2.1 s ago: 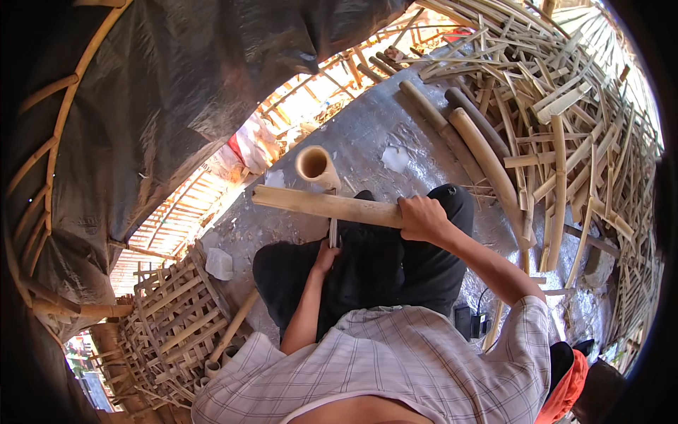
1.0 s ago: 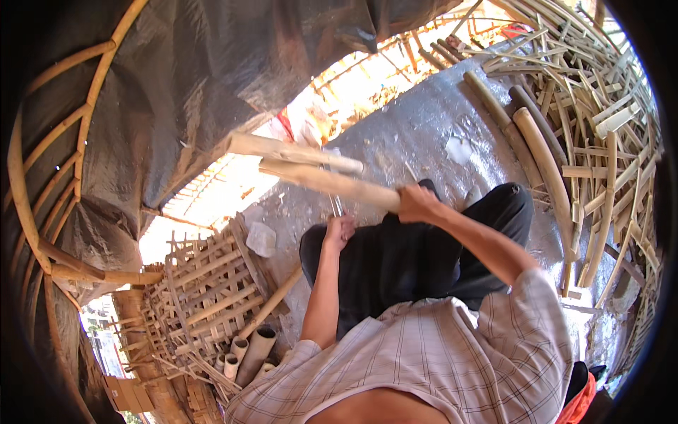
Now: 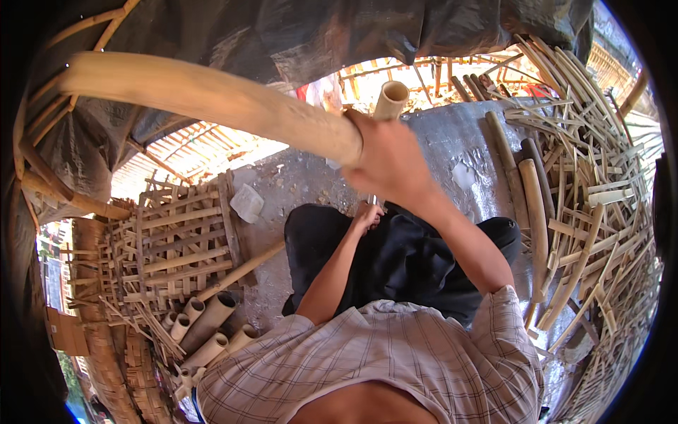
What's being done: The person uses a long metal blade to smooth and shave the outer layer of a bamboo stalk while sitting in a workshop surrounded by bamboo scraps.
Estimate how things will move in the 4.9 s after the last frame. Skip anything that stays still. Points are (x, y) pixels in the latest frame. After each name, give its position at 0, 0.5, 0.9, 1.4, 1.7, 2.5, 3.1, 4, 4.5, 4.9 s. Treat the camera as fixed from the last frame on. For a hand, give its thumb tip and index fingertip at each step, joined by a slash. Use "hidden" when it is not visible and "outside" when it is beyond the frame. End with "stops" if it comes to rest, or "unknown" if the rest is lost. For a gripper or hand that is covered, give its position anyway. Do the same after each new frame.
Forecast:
bamboo stick mallet: (238, 103) (352, 155) (376, 154) (388, 157) (424, 86) (383, 147) (369, 155) (375, 105) (381, 157) (363, 90)
hollow cracked bamboo tube: (387, 114) (372, 118) (406, 118) (423, 128) (426, 138) (396, 104) (354, 107) (387, 140) (393, 127) (387, 142)
long metal blade: (373, 198) (359, 187) (374, 187) (388, 192) (397, 186) (384, 182) (371, 182) (383, 179) (384, 188) (385, 187)
left hand: (381, 212)/(374, 210) (365, 209)/(363, 213) (381, 208)/(379, 210) (390, 214)/(386, 214) (393, 214)/(390, 215) (391, 208)/(385, 205) (381, 205)/(375, 199) (386, 210)/(380, 205) (386, 211)/(385, 214) (386, 217)/(380, 215)
right hand: (352, 161)/(353, 133) (411, 210)/(414, 194) (411, 220)/(412, 208) (429, 221)/(432, 206) (448, 150)/(452, 124) (433, 203)/(438, 185) (426, 200)/(427, 186) (425, 173)/(429, 156) (433, 207)/(434, 188) (413, 151)/(413, 126)

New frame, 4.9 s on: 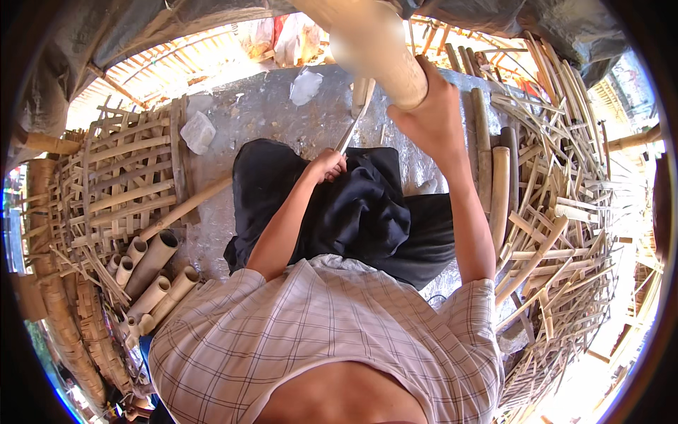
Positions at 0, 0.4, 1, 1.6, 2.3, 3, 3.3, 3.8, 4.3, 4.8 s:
bamboo stick mallet: (355, 26) (346, 110) (342, 61) (352, 115) (355, 115) (361, 109) (381, 111) (389, 125) (385, 116) (448, 11)
hollow cracked bamboo tube: (361, 88) (404, 88) (352, 39) (366, 67) (370, 69) (426, 128) (382, 147) (388, 138) stops
long metal blade: (350, 134) (348, 145) (347, 140) (347, 148) (345, 147) (334, 144) (323, 121) (327, 123) (348, 89) (350, 97)
left hand: (345, 165)/(339, 162) (343, 165)/(342, 169) (343, 172)/(338, 167) (344, 171)/(337, 170) (342, 165)/(340, 168) (321, 144)/(328, 139) (324, 108)/(321, 105) (342, 114)/(334, 117) (361, 86)/(356, 98) (361, 95)/(356, 104)
right hand: (394, 104)/(401, 78) (394, 161)/(399, 150) (396, 142)/(400, 123) (404, 168)/(406, 158) (405, 166)/(408, 158) (403, 166)/(407, 155) (398, 167)/(404, 159) (402, 173)/(403, 173) (394, 180)/(393, 178) (421, 122)/(430, 105)

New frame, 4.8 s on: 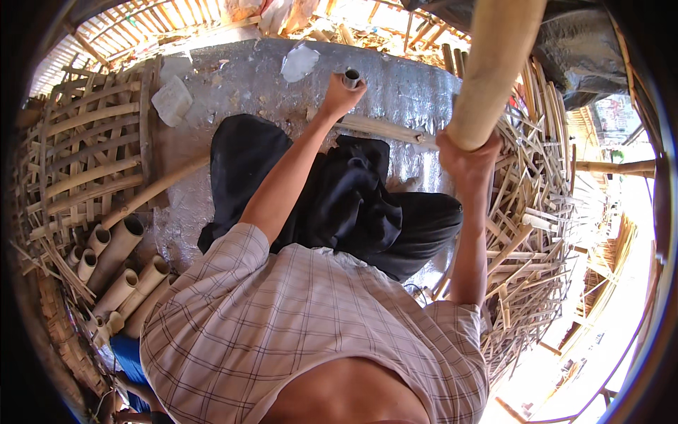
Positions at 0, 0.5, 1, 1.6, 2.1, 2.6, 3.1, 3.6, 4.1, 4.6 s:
bamboo stick mallet: (500, 42) (488, 72) (484, 68) (474, 89) (374, 108) (401, 158) (412, 168) (411, 163) (420, 148) (392, 113)
hollow cracked bamboo tube: (376, 127) (376, 127) (376, 127) (376, 127) (376, 127) (376, 127) (376, 127) (362, 125) (413, 145) (411, 50)
long metal blade: (351, 83) (347, 94) (351, 90) (353, 88) (349, 94) (338, 102) (333, 132) (317, 152) (360, 129) (349, 123)
left hand: (363, 83)/(356, 91) (362, 95)/(352, 104) (364, 92)/(356, 101) (366, 91)/(358, 99) (368, 100)/(370, 95) (354, 100)/(341, 107) (324, 141)/(337, 126) (316, 169)/(313, 169) (355, 143)/(349, 141) (330, 134)/(335, 137)
right hand: (442, 135)/(453, 121) (443, 158)/(455, 144) (448, 161)/(459, 146) (428, 183)/(442, 161) (387, 205)/(399, 187) (390, 218)/(378, 206) (403, 214)/(392, 205) (400, 213)/(391, 202) (401, 222)/(390, 211) (384, 219)/(389, 203)

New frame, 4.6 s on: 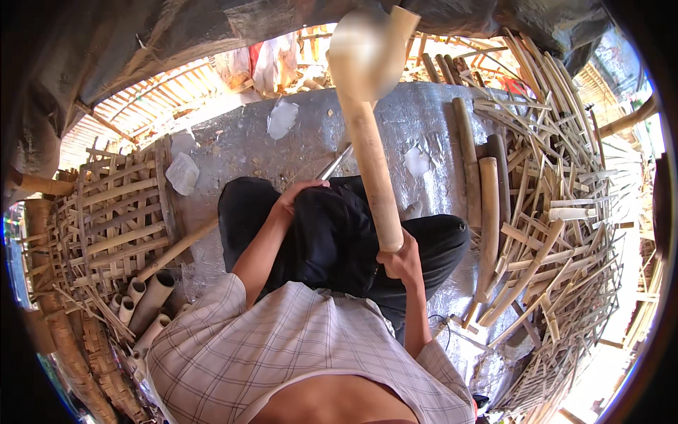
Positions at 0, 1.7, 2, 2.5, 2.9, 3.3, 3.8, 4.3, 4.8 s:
bamboo stick mallet: (368, 145) (332, 145) (301, 116) (314, 144) (291, 124) (296, 125) (302, 132) (311, 145) (315, 144)
hollow cracked bamboo tube: (381, 74) (335, 104) (282, 64) (326, 80) (284, 75) (289, 80) (288, 72) (294, 81) (300, 72)
long metal blade: (333, 165) (310, 159) (307, 158) (303, 165) (304, 159) (303, 163) (299, 158) stops
left hand: (317, 181)/(324, 182) (301, 177)/(301, 172) (303, 176)/(299, 174) (298, 184)/(294, 180) (301, 178)/(295, 178) (300, 181)/(295, 182) (293, 177)/(288, 177) stops
right hand: (381, 254)/(386, 237) (383, 197)/(388, 184) (373, 179)/(377, 159) (370, 188)/(372, 173) (353, 181)/(355, 164) (359, 175)/(363, 160) (361, 184)/(362, 170) (364, 190)/(367, 180) (359, 191)/(362, 182)

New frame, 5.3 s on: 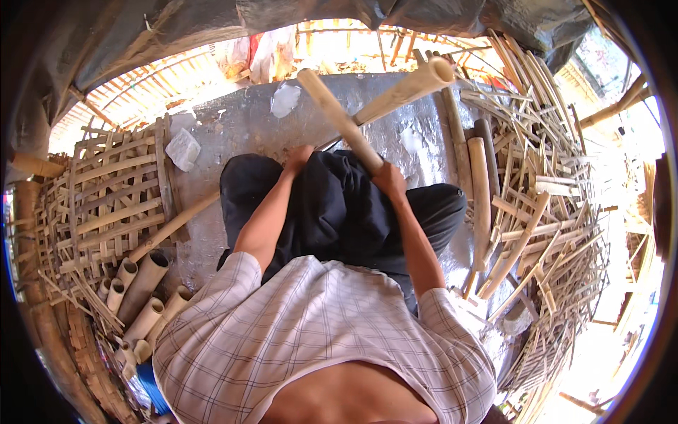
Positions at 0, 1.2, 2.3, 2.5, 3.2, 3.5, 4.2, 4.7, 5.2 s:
bamboo stick mallet: (342, 123) (380, 124) (392, 84) (376, 132) (400, 102) (372, 132) (398, 124) (390, 127) (434, 126)
hollow cracked bamboo tube: (395, 96) (442, 108) (381, 110) (419, 95) (429, 88) (389, 79) (430, 132) (413, 129) (377, 131)
long metal blade: (327, 145) (366, 156) (363, 145) (354, 154) (354, 149) (346, 153) (348, 160) (320, 167) (283, 178)
left hand: (320, 156)/(313, 157) (359, 170)/(357, 160) (349, 164)/(341, 160) (346, 169)/(340, 163) (339, 165)/(336, 157) (336, 166)/(331, 158) (324, 172)/(325, 172) (296, 188)/(302, 184) (268, 209)/(264, 199)
right hand: (374, 176)/(382, 171) (392, 191)/(402, 182) (406, 163)/(414, 153) (395, 191)/(402, 193) (401, 172)/(407, 163) (390, 186)/(396, 184) (399, 178)/(403, 181) (390, 178)/(394, 179) (405, 166)/(407, 170)

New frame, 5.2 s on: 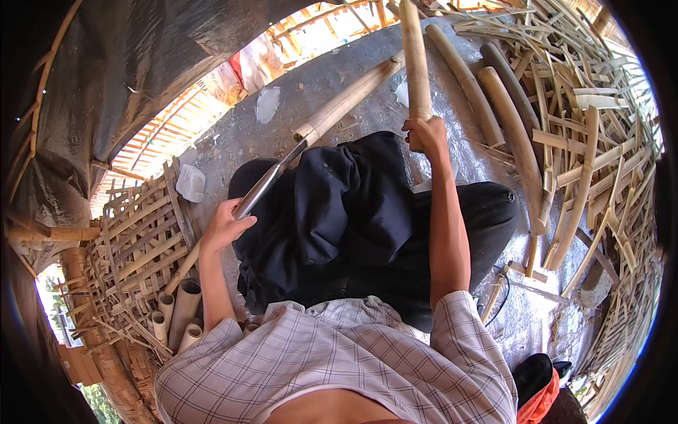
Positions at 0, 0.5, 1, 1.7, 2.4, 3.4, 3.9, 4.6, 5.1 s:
bamboo stick mallet: (416, 66) (413, 93) stops
hollow cracked bamboo tube: (350, 98) (287, 101) (308, 113) (343, 90) (341, 90) (446, 62) (348, 76) (376, 57) (350, 47)
long metal blade: (265, 183) (189, 207) (197, 215) (241, 232) (216, 193) (200, 181) (266, 170) (256, 114) (268, 84)
left hand: (256, 220)/(253, 211) (177, 258)/(170, 239) (181, 265)/(171, 240) (233, 293)/(231, 276) (206, 230)/(201, 215) (199, 234)/(191, 219) (270, 211)/(264, 207) (274, 168)/(262, 165) (287, 159)/(264, 167)
right hand: (407, 125)/(413, 129) (398, 143)/(410, 139) (306, 124)/(288, 102) (335, 100)/(320, 94) (335, 92)/(322, 82) (436, 59)/(433, 43) (342, 85)/(339, 61) (349, 67)/(360, 58) (333, 63)/(358, 52)

